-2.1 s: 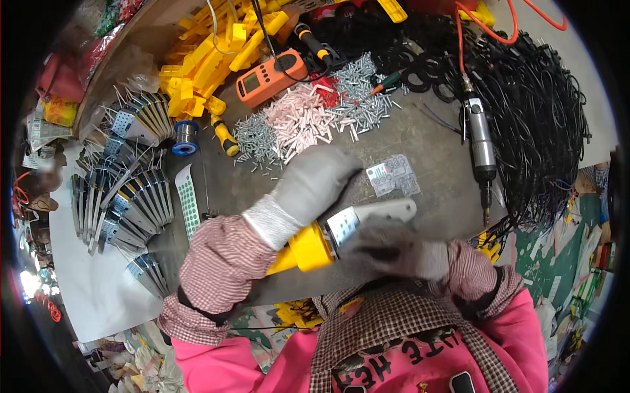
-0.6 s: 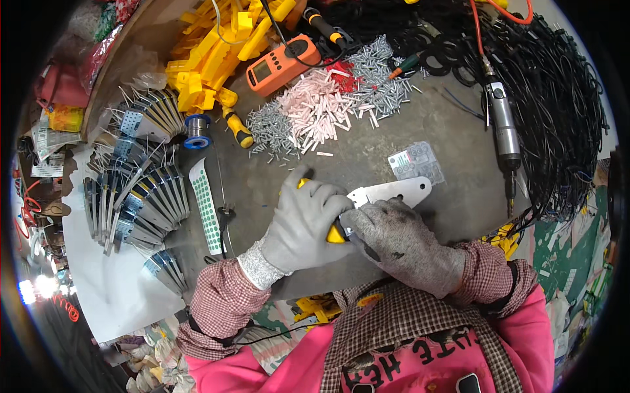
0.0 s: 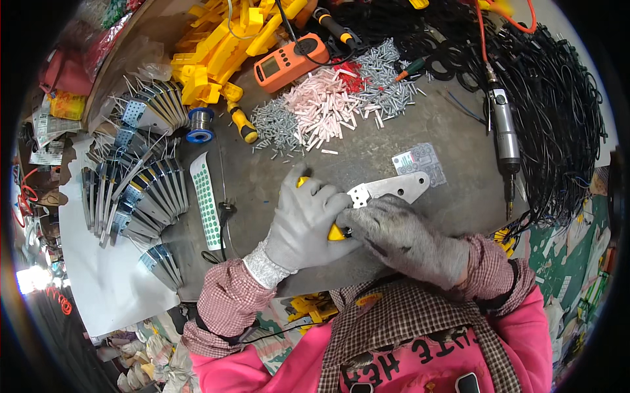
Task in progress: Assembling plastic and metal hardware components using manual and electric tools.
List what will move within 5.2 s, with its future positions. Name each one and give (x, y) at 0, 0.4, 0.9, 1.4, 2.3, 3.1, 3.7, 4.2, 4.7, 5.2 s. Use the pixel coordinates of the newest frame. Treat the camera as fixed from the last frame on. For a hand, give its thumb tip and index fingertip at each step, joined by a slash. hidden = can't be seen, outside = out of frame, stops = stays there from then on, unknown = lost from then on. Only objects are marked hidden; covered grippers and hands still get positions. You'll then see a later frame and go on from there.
yellow pipe welder with metal plate and cord: (340, 214) (340, 215) (348, 197) (348, 197) (350, 203) (349, 195) (351, 197) (351, 199) (346, 206) (341, 212)
silver pneumatic screwdriver: (506, 138) (506, 138) (504, 124) (436, 146) (431, 148) (421, 129) (428, 135) (408, 122) (410, 128) (441, 117)
left hand: (353, 236)/(343, 202) (353, 225)/(340, 191) (360, 208)/(347, 190) (354, 208)/(347, 186) (366, 217)/(348, 188) (346, 195)/(344, 185) (345, 201)/(345, 184) (346, 203)/(347, 183) (369, 210)/(351, 166) (315, 255)/(299, 225)
right hand: (366, 239)/(349, 224) (360, 215)/(348, 200) (503, 145)/(520, 104) (460, 119)/(443, 98) (450, 122)/(431, 113) (451, 118)/(437, 87) (475, 140)/(448, 95) (455, 136)/(434, 87) (436, 109)/(407, 96) (486, 123)/(451, 75)

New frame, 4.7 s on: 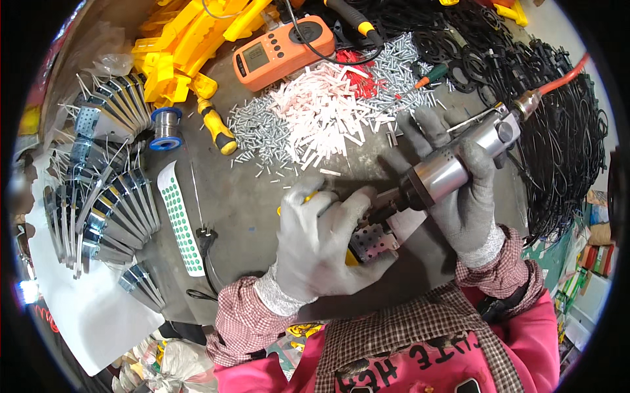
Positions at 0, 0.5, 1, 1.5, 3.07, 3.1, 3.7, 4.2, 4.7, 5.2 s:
yellow pipe welder with metal plate and cord: (354, 246) (340, 234) (356, 250) (353, 249) (354, 248) (354, 248) (345, 247) (354, 237) (422, 242) (338, 266)
silver pneumatic screwdriver: (448, 169) (489, 167) (479, 200) (468, 199) (475, 219) (474, 219) (475, 222) (479, 223) (530, 199) (530, 199)
left hand: (375, 242)/(361, 197) (310, 283)/(293, 254) (319, 284)/(314, 257) (324, 289)/(314, 259) (324, 287)/(315, 256) (324, 288)/(315, 256) (320, 287)/(308, 263) (329, 278)/(315, 258) (376, 297)/(376, 284) (252, 273)/(255, 241)
right hand: (476, 145)/(438, 117) (522, 170)/(495, 106) (512, 180)/(498, 145) (493, 178)/(480, 144) (502, 200)/(491, 160) (500, 197)/(489, 162) (493, 196)/(471, 157) (487, 197)/(467, 158) (547, 136)/(561, 107) (150, 195)/(143, 181)

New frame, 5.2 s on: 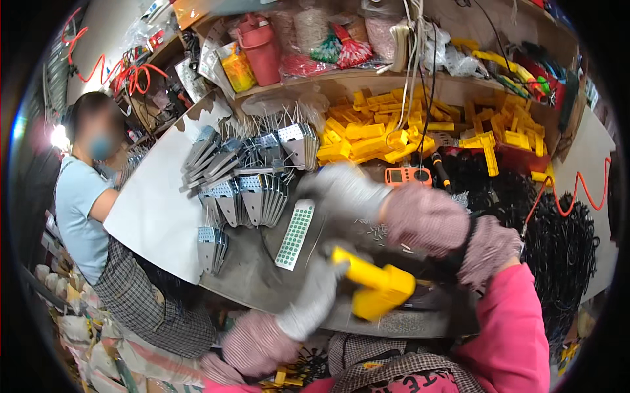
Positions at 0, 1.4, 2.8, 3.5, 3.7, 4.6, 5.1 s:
yellow pipe welder with metal plate and cord: (394, 285) (356, 279) (356, 279) (356, 279) (356, 279) (378, 243) outside
sheet of green dot stickers: (295, 234) (316, 216) (315, 223) (321, 241) (315, 234) (314, 226) (314, 226)
left hand: (356, 258)/(362, 249) (322, 199)/(323, 195) (321, 198)/(323, 199) (332, 211)/(332, 206) (321, 210)/(314, 200) (403, 245)/(401, 245) (295, 392)/(291, 390)
right hand: (317, 195)/(314, 187) (424, 162)/(421, 159) (344, 199)/(346, 197) (341, 214)/(345, 208) (344, 210)/(348, 206) (440, 162)/(436, 152) (406, 352)/(386, 339)

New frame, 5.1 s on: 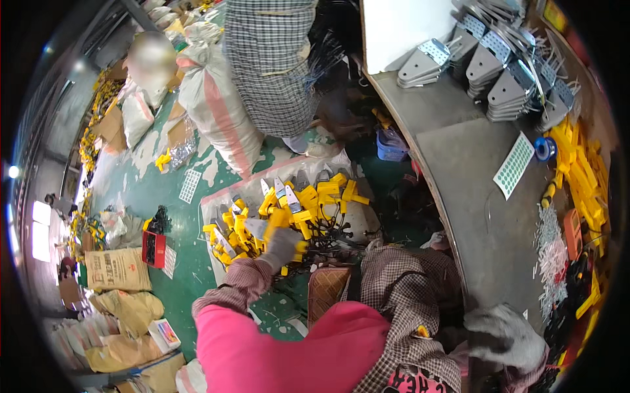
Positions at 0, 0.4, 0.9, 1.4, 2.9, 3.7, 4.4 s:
metal heating plate with perforated bracket: hidden hidden hidden (580, 170) (506, 323) (492, 317) (497, 308)
black plastic spacer ring: hidden hidden hidden hidden (501, 267) (489, 290) (491, 285)
left hand: (302, 248)/(303, 243) (358, 231)/(361, 229) (513, 25)/(518, 29) (589, 129)/(597, 135) (487, 288)/(516, 263) (470, 303)/(509, 286) (492, 281)/(505, 256)
right hand: (475, 349)/(480, 321) (471, 310)/(469, 296) (473, 293)/(468, 283) (462, 294)/(465, 278) (489, 294)/(503, 278) (597, 249)/(602, 236) (481, 330)/(513, 304)

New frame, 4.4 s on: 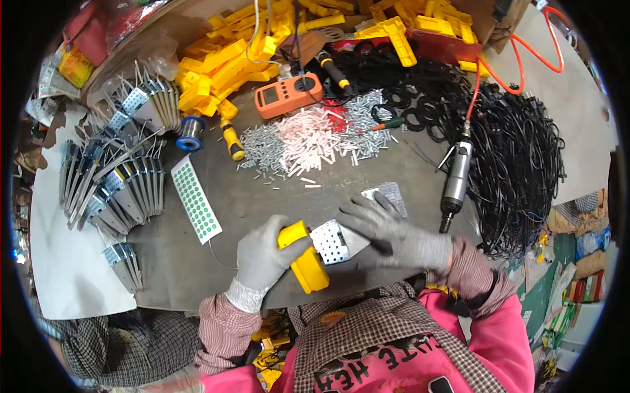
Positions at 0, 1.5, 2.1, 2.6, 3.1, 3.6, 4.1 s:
silver pneumatic screwdriver: (457, 179) (457, 179) (457, 179) (457, 179) (457, 179) (457, 179) (476, 172)
metal heating plate with perforated bracket: (345, 239) (337, 250) (344, 235) (349, 234) (337, 231) (349, 228) (352, 232)
yellow plastic handle half-shell: (301, 255) (307, 273) (309, 267) (310, 268) (313, 279) (305, 271) (315, 269)
left hand: (307, 249)/(286, 223) (319, 306)/(327, 252) (321, 301)/(327, 253) (322, 300)/(327, 244) (328, 309)/(322, 239) (323, 307)/(330, 257) (329, 304)/(335, 256)
right hand: (366, 259)/(345, 216) (333, 244)/(328, 233) (350, 200)/(343, 186) (344, 161)/(341, 156) (345, 269)/(336, 258) (359, 264)/(355, 239) (472, 181)/(472, 157)

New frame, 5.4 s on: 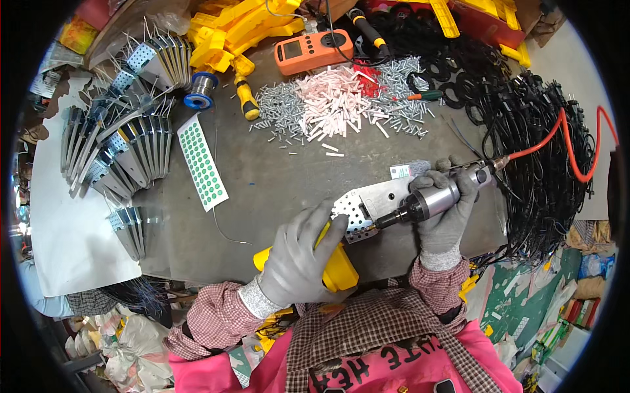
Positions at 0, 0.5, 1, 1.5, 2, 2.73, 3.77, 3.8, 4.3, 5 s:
silver pneumatic screwdriver: (438, 197) (456, 175) (482, 117) stops
metal heating plate with perforated bracket: (371, 206) (377, 208) (335, 219) (307, 237) stops
yellow plastic handle half-shell: (330, 252) (339, 263) (356, 266) (365, 232) stops
black power cord with plug: hidden hidden hidden hidden (557, 134) (596, 128) (440, 112) (442, 112) (446, 112) (446, 116)
small pale pink insulating sleeve: hidden hidden hidden (336, 164) (313, 186) (314, 190) (363, 176) (364, 176) (336, 153) hidden
left hand: (342, 286)/(343, 220) (358, 283)/(346, 221) (330, 158)/(324, 151) (328, 172)/(327, 166) (307, 192)/(307, 187) (307, 195)/(306, 190) (335, 186)/(339, 152) (347, 178)/(353, 150) (335, 160)/(340, 144) (346, 170)/(351, 155)
right hand: (464, 175)/(456, 158) (466, 140)/(450, 140) (384, 270)/(352, 253) (520, 146)/(527, 144) (555, 135)/(560, 131) (599, 131)/(592, 142) (408, 169)/(392, 144) (394, 173)/(383, 151) (377, 169)/(381, 167) (372, 182)/(369, 163)

